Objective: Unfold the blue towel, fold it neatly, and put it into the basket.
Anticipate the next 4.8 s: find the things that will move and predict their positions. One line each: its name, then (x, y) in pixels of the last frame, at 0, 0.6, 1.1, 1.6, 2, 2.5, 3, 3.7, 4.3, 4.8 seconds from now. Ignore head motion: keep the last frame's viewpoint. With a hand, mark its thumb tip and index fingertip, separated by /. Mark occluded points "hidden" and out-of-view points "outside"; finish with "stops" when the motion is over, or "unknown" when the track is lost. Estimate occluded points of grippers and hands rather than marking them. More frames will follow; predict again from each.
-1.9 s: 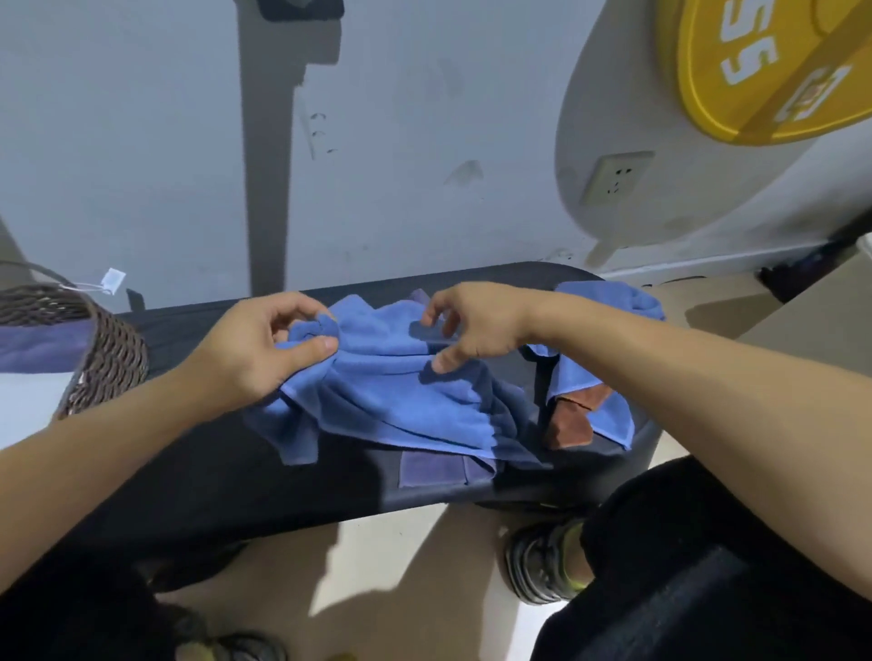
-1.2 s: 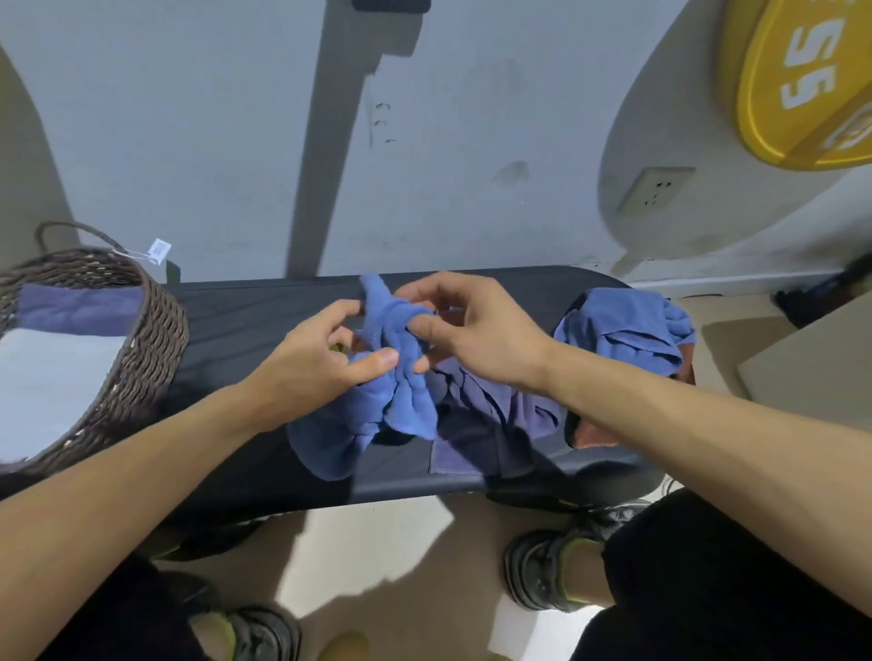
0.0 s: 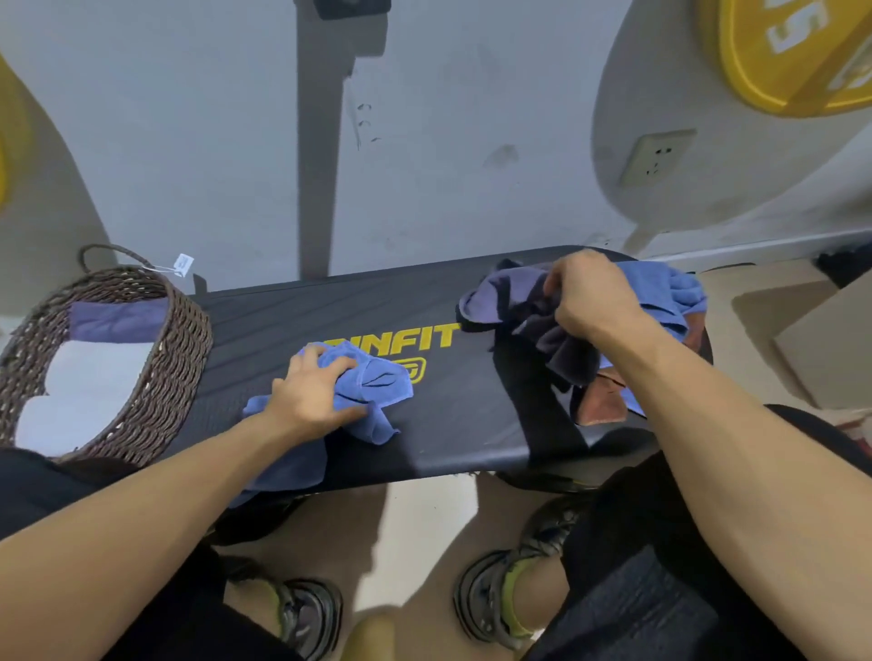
blue towel: (347, 398) (365, 410) (369, 412) (340, 391) (348, 411) (349, 368) (358, 366) (383, 336) (384, 336) (375, 336)
left hand: (367, 407)/(354, 369) (385, 335)/(398, 341) (410, 350)/(395, 319) (306, 298)/(319, 298) (338, 385)/(324, 361) (304, 329)/(271, 303) (344, 408)/(333, 381) (298, 327)/(281, 315) (363, 398)/(347, 402) (366, 418)/(353, 402)
right hand: (569, 299)/(554, 293) (409, 371)/(417, 343) (396, 317)/(389, 315) (401, 336)/(411, 319) (413, 374)/(438, 354) (420, 297)/(432, 281) (382, 417)/(391, 399) (443, 307)/(468, 309) (450, 368)/(460, 340) (441, 310)/(447, 303)

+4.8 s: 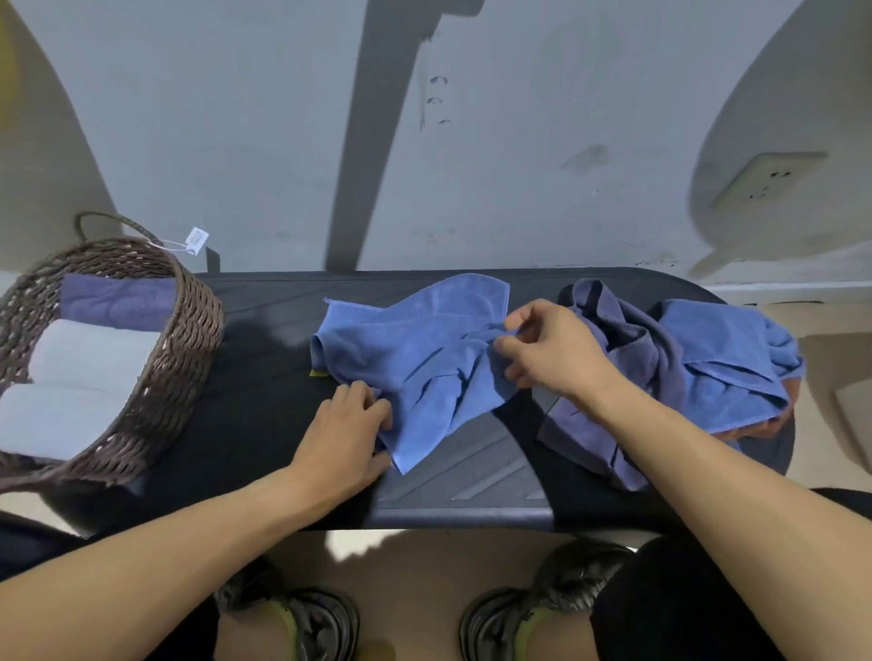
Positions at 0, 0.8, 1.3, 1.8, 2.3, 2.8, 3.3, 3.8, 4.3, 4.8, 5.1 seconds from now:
blue towel: (416, 361) (435, 343) (411, 358) (422, 356) (399, 389) (412, 432) (432, 395) (422, 387) (412, 378) (400, 441) (403, 437)
left hand: (394, 454)/(381, 432) (397, 368)/(400, 367) (422, 425)/(418, 422) (380, 395)/(373, 361) (383, 468)/(385, 439) (356, 411)/(359, 435) (311, 360)/(321, 389) (409, 507)/(374, 510) (310, 368)/(313, 374) (329, 487)/(309, 502) (347, 434)/(331, 458)
right hand: (499, 344)/(507, 335) (401, 414)/(422, 396) (435, 349)/(432, 353) (415, 418)/(426, 429) (415, 421)/(425, 439) (441, 530)/(486, 507) (514, 365)/(513, 367) (500, 470)/(535, 444) (503, 385)/(517, 391) (463, 511)/(470, 506) (460, 425)/(477, 438)

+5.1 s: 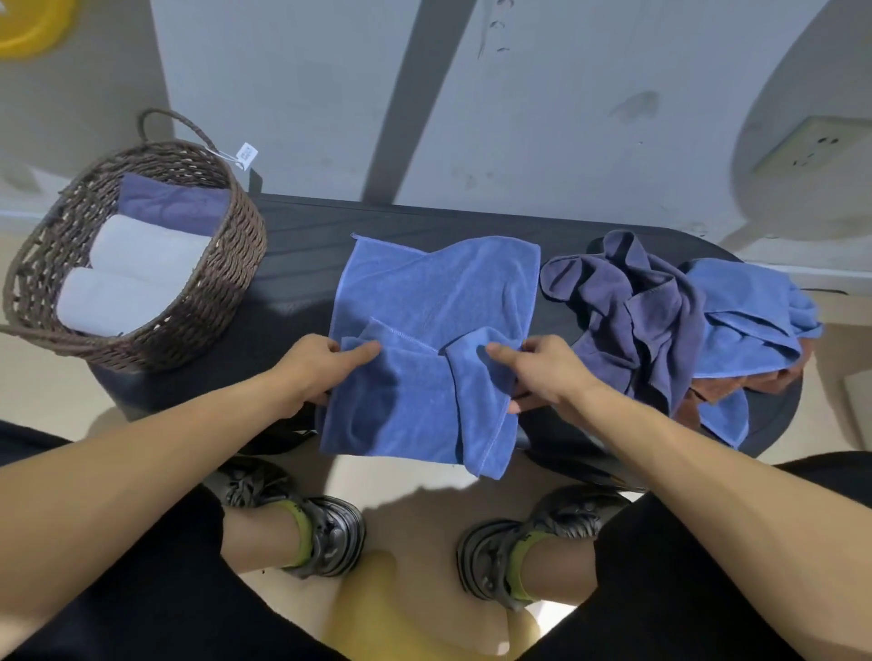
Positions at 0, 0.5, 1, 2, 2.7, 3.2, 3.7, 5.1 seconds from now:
blue towel: (429, 354) (427, 315) (429, 329) (435, 343) (423, 353) (399, 348) (416, 353) (368, 322)
left hand: (379, 344)/(360, 367) (347, 252)/(346, 269) (358, 389)/(344, 385) (341, 391)/(326, 407) (337, 405)/(326, 415) (330, 425)/(320, 433) (332, 430)/(326, 439) (273, 392)/(261, 407)
right hand: (485, 348)/(497, 365) (531, 274)/(542, 249) (477, 430)/(507, 407) (587, 410)/(578, 411) (373, 281)/(347, 261) (346, 264)/(362, 264) (358, 273)/(370, 252) (388, 350)/(386, 331)

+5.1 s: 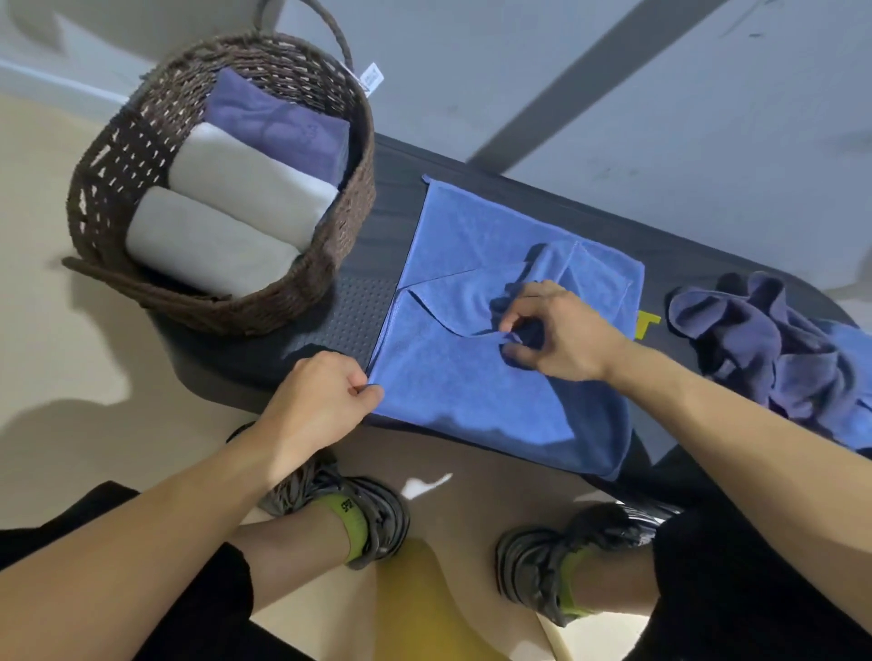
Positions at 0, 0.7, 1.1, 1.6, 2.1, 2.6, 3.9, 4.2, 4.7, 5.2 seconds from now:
blue towel: (497, 327) (504, 331) (498, 333) (494, 338) (496, 336) (516, 343) (515, 351) (505, 350) stops
left hand: (376, 385)/(362, 402) (379, 386)/(357, 406) (379, 404)/(363, 410) (368, 411)/(348, 421) (372, 390)/(338, 395) (384, 413)/(361, 413) (494, 283)/(488, 247) (487, 281)/(485, 233) (497, 277)/(483, 228) (495, 278)/(485, 230)
right hand: (509, 362)/(508, 338) (447, 179)/(453, 185) (442, 190)/(450, 194) (439, 191)/(448, 194) (527, 242)/(537, 226) (586, 478)/(613, 483) (628, 367)/(627, 375) (606, 296)/(623, 302) (630, 275)/(642, 272) (606, 394)/(636, 402)

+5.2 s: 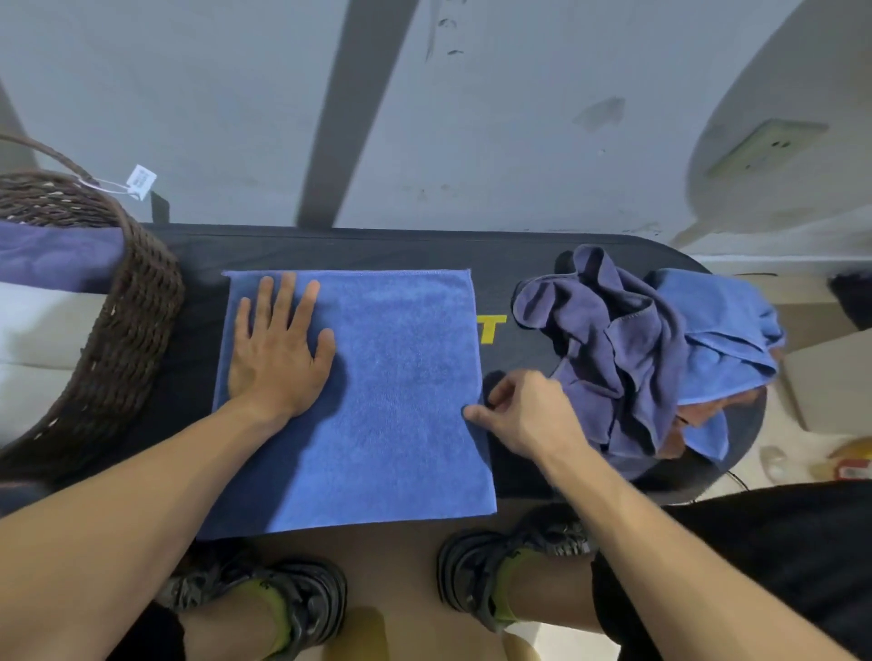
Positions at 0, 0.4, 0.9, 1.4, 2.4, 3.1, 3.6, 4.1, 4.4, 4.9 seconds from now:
blue towel: (354, 393) (359, 400) (352, 400) (351, 396) (356, 395) (388, 441) (362, 448) (372, 460) (373, 444) (371, 440)
left hand: (324, 331)/(306, 285) (334, 378)/(327, 328) (358, 503)/(360, 482) (363, 500)/(357, 487) (352, 457)/(326, 474) (266, 545)/(246, 537) (228, 430)/(239, 436) (253, 478)/(260, 482) (234, 436)/(249, 427) (246, 445)/(235, 453)
right hand: (464, 410)/(496, 408) (467, 449)/(490, 437) (438, 529)/(448, 484) (446, 477)/(452, 480) (440, 448)/(448, 452) (481, 513)/(489, 507) (479, 421)/(482, 435) (486, 438)/(503, 448) (493, 393)/(502, 408) (492, 410)/(501, 416)

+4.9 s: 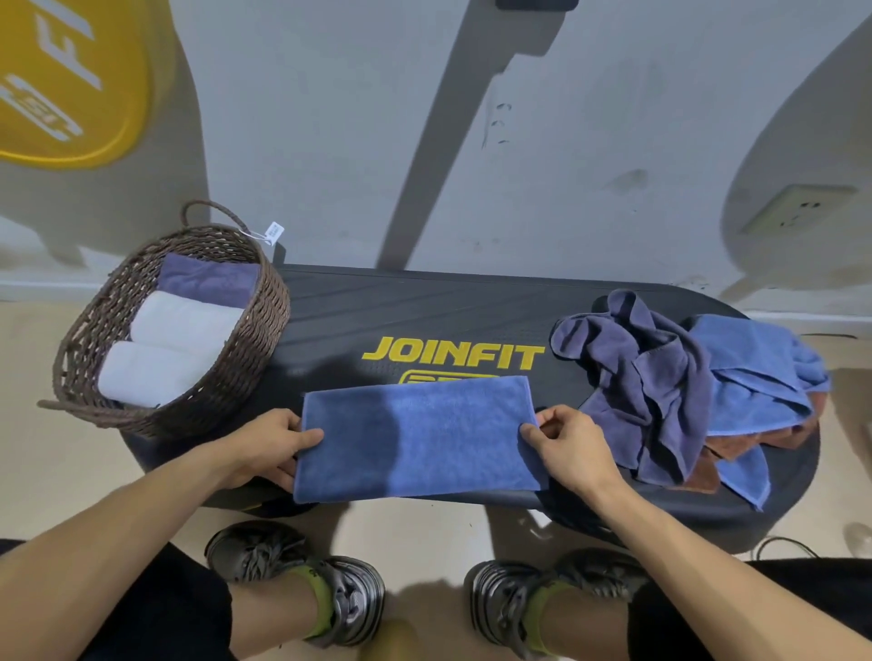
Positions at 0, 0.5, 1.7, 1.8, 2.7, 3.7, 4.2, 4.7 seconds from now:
blue towel: (418, 439) (419, 443) (468, 430) (489, 423) (464, 416) (446, 432) stops
left hand: (320, 432)/(311, 438) (320, 415)/(299, 393) (499, 435)/(473, 394) (514, 429)/(492, 391) (476, 404)/(488, 417) (404, 421)/(396, 428) (436, 460)/(392, 452) (432, 471)/(389, 463)
right hand: (524, 424)/(532, 429) (507, 442)/(551, 463) (559, 382)/(573, 410) (575, 377)/(597, 401) (466, 446)/(473, 405) (460, 462)/(460, 423) (462, 467)/(462, 425) (482, 465)/(472, 424)

